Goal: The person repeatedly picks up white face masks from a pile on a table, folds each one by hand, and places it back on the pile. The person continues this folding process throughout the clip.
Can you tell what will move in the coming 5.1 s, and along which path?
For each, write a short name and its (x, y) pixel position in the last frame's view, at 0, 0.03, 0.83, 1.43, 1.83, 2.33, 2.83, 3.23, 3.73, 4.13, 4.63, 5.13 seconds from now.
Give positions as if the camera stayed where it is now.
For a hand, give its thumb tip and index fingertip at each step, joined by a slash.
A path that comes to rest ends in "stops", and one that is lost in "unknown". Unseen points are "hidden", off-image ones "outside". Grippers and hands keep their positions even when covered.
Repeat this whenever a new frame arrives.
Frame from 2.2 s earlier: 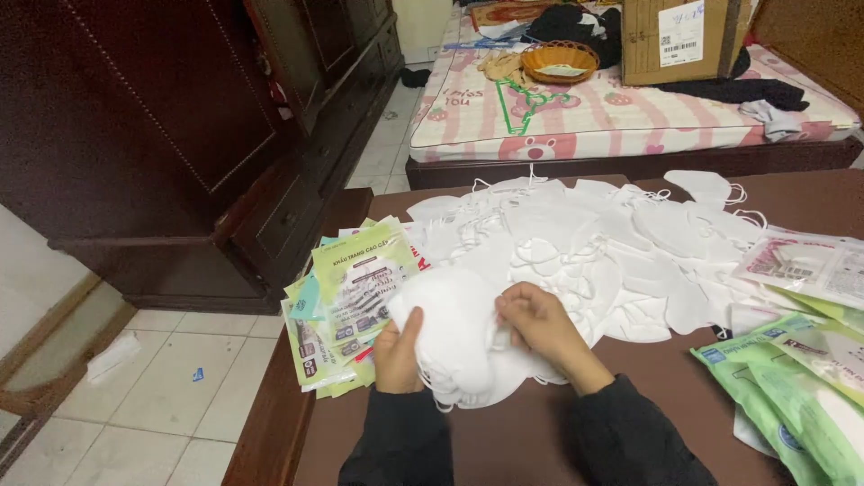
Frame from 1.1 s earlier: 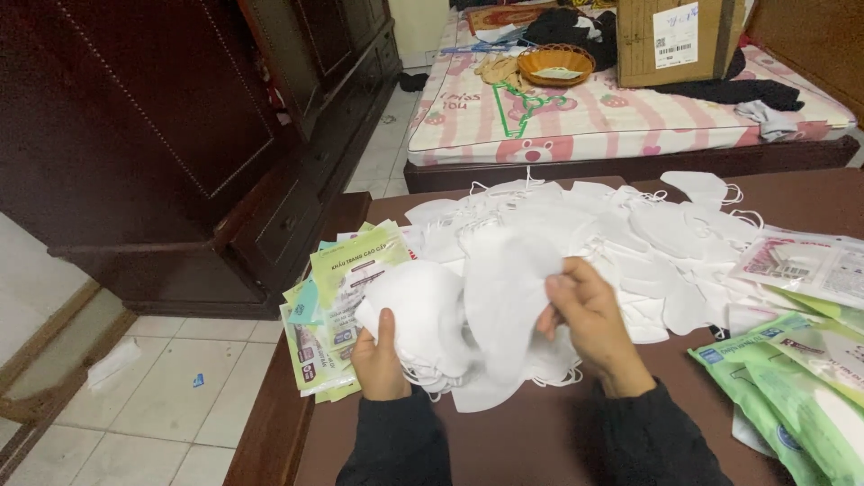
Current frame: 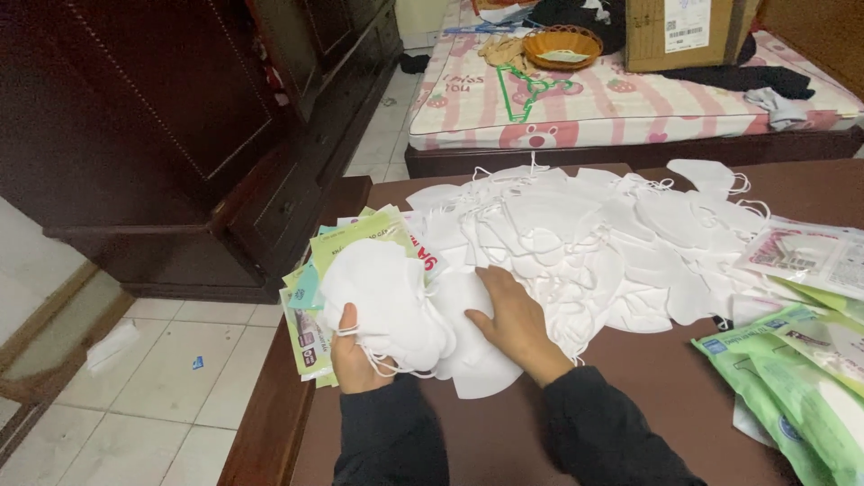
stack of white face masks: (385, 308) (384, 308) (439, 298) (470, 298) (472, 297) (476, 303) (483, 302) (481, 307) (495, 300) (486, 311) (423, 301) (437, 297)
white face mask: (467, 313) (467, 313) (527, 279) (533, 271) (476, 274) (476, 286) (482, 290) (481, 294) hidden hidden hidden hidden
left hand: (346, 304)/(360, 284) (347, 303)/(360, 284) (412, 285)/(408, 277) (458, 274)/(450, 268) (460, 288)/(456, 275) (459, 283)/(456, 273) (472, 287)/(466, 277) (471, 286)/(471, 277) (453, 279)/(462, 265) (470, 294)/(466, 279) (399, 291)/(394, 277) (405, 286)/(401, 273)
right hand: (473, 315)/(479, 275) (473, 316)/(479, 273) (564, 253)/(562, 246) (574, 253)/(578, 243) (474, 320)/(480, 276) (508, 293)/(522, 254) (519, 288)/(529, 257) (495, 307)/(502, 263) (532, 265)/(531, 266) (535, 263)/(534, 270) (502, 314)/(514, 266) (522, 294)/(530, 268)

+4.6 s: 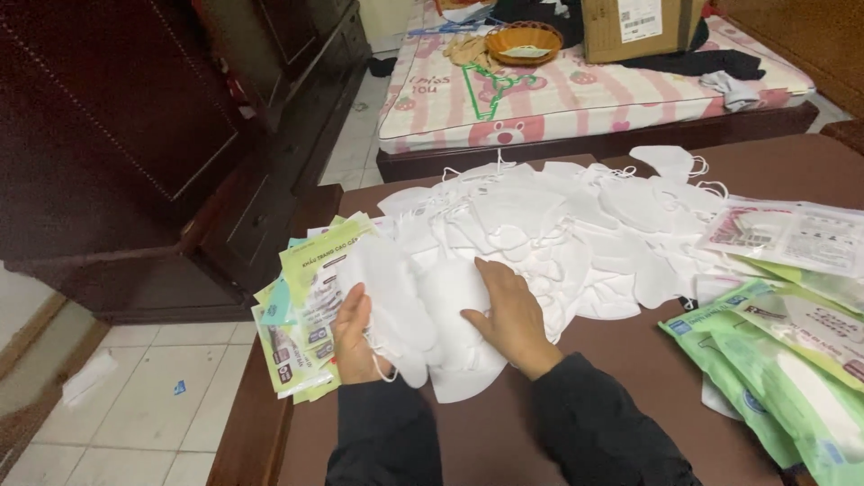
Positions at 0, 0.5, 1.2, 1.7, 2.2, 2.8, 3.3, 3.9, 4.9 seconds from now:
stack of white face masks: (390, 308) (403, 302) (397, 304) (402, 302) (409, 302) (416, 308) (401, 307) (412, 307) (425, 312)
white face mask: hidden (469, 302) (483, 312) (479, 324) (486, 272) (427, 288) (404, 294) hidden hidden
white face mask: hidden hidden hidden hidden hidden hidden hidden (490, 300) (504, 313)
left hand: (365, 299)/(359, 285) (369, 294)/(366, 281) (373, 300)/(365, 287) (377, 299)/(370, 286) (401, 297)/(396, 281) (381, 290)/(379, 284) (304, 305)/(353, 271) (386, 297)/(379, 290) (398, 301)/(389, 294)
right hand: (469, 314)/(478, 265) (490, 292)/(496, 266) (507, 277)/(507, 270) (497, 300)/(499, 287) (527, 253)/(531, 250) (477, 286)/(469, 273) (477, 322)/(489, 287) (523, 274)/(520, 264) (508, 291)/(524, 263)

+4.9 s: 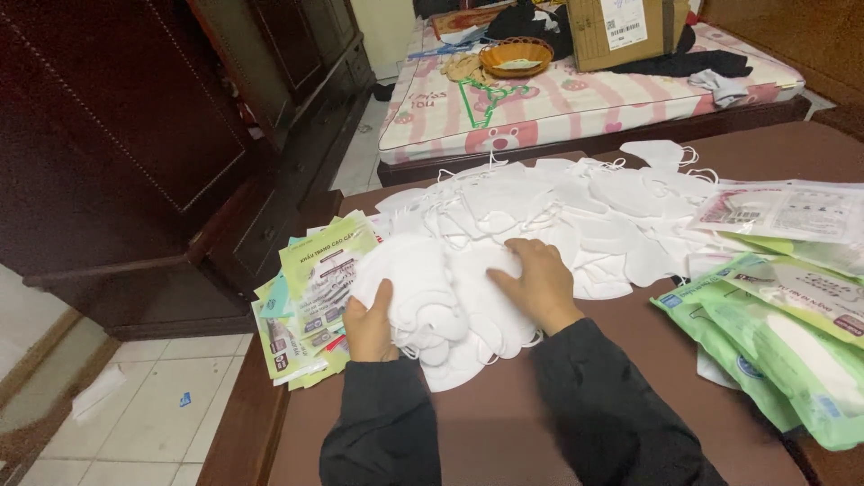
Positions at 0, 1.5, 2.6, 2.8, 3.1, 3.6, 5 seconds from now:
stack of white face masks: (412, 293) (375, 292) (383, 300) (387, 301) (383, 300) (419, 310) (379, 296)
white face mask: hidden (448, 298) (386, 291) (389, 291) hidden hidden hidden
white face mask: hidden hidden (457, 307) (461, 305) (466, 281) (424, 296) hidden
left hand: (385, 282)/(378, 278) (336, 282)/(336, 279) (353, 286)/(352, 287) (356, 284)/(356, 285) (355, 283)/(353, 282) (382, 276)/(389, 276) (340, 280)/(339, 276)
right hand: (494, 270)/(510, 245) (463, 296)/(469, 278) (450, 291)/(458, 260) (458, 291)/(465, 269) (492, 253)/(495, 248) (466, 274)/(473, 267) (502, 275)/(497, 258)

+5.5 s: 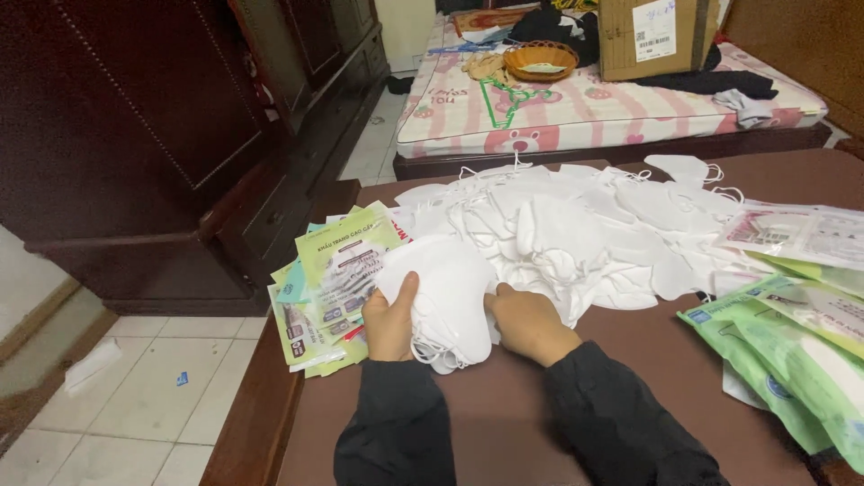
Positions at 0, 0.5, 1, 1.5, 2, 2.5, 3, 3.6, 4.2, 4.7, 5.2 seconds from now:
stack of white face masks: (437, 297) (464, 306) (478, 309) (475, 306) (476, 307) (468, 310) (454, 299) (466, 314) (476, 318) (466, 319) (465, 308)
white face mask: (510, 297) (519, 287) (480, 293) hidden hidden hidden hidden hidden hidden hidden hidden
white face mask: hidden hidden hidden (551, 253) (554, 249) (473, 284) (452, 285) hidden hidden hidden hidden
white face mask: hidden hidden hidden hidden hidden (551, 285) (527, 302) (514, 308) (487, 300) hidden hidden
white face mask: hidden hidden hidden hidden hidden hidden hidden (566, 239) (559, 247) (526, 266) (469, 292)
left hand: (416, 272)/(409, 271) (448, 273)/(443, 273) (465, 280)/(456, 275) (453, 272)/(445, 264) (449, 291)/(464, 287) (448, 278)/(447, 272) (422, 275)/(420, 268) (443, 275)/(447, 274) (457, 279)/(450, 281) (440, 271)/(429, 271) (445, 276)/(427, 283)
right hand: (504, 323)/(488, 310) (564, 255)/(564, 245) (517, 265)/(520, 261) (566, 260)/(569, 255) (575, 248)/(573, 239) (470, 313)/(469, 296) (532, 294)/(553, 264) (522, 275)/(527, 264) (537, 267)/(556, 242) (556, 252)/(550, 243) (543, 255)/(537, 250)

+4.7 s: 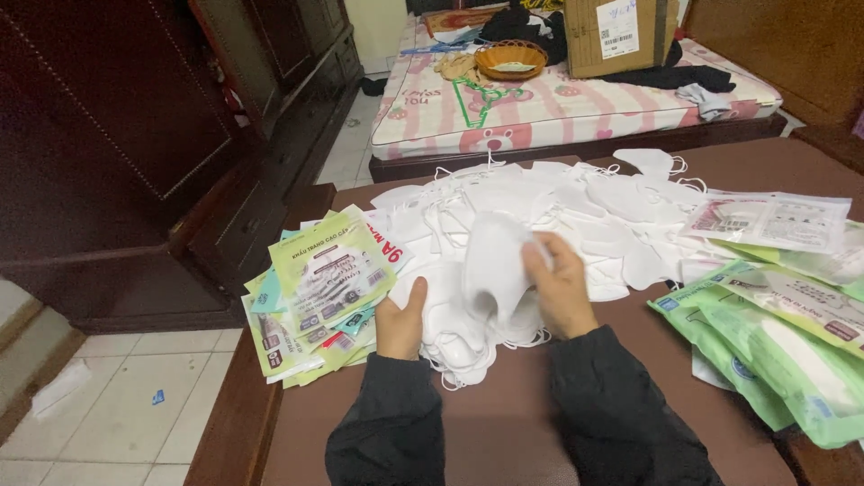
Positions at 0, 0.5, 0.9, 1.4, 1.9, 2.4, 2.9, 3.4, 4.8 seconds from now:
stack of white face masks: (443, 319) (441, 308) (401, 287) (399, 289) (396, 290) (419, 296) (442, 306) (452, 311) (448, 311)
white face mask: (499, 262) (444, 292) hidden hidden hidden hidden hidden hidden hidden
white face mask: hidden hidden hidden hidden (533, 234) (535, 245) (544, 236) (466, 283) hidden
white face mask: hidden hidden hidden hidden hidden hidden hidden (539, 243) (521, 260)
left hand: (414, 272)/(404, 272) (419, 277)/(402, 284) (363, 277)/(366, 282) (362, 273)/(367, 278) (356, 275)/(362, 282) (387, 272)/(384, 275) (414, 273)/(400, 272) (433, 269)/(420, 271) (433, 273)/(413, 272)
right hand: (528, 247)/(522, 239) (516, 251)/(510, 246) (536, 269)/(542, 251) (490, 252)/(497, 210) (545, 276)/(538, 270) (536, 268)/(559, 233) (561, 245)/(570, 233) (474, 295)/(484, 283) (551, 248)/(555, 249)

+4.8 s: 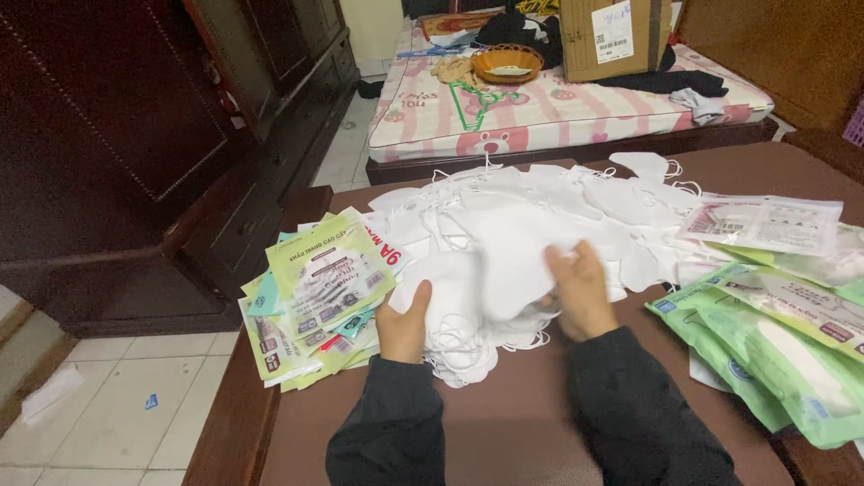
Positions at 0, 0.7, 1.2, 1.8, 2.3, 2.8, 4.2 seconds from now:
white face mask: (518, 262) (463, 295) (462, 298) (457, 300) (457, 295) (453, 293) (432, 294)
white face mask: hidden (541, 243) (541, 243) (541, 243) (541, 243) (541, 243) (490, 272)
left hand: (432, 275)/(412, 274) (428, 278)/(425, 273) (424, 294)/(434, 283) (424, 296)/(429, 291) (440, 289)/(417, 283) (424, 287)/(415, 290) (423, 287)/(415, 292)
right hand: (548, 250)/(552, 251) (486, 286)/(488, 279) (487, 289)/(488, 282) (488, 290)/(490, 283) (486, 289)/(487, 281) (502, 275)/(500, 275) (533, 276)/(522, 242)

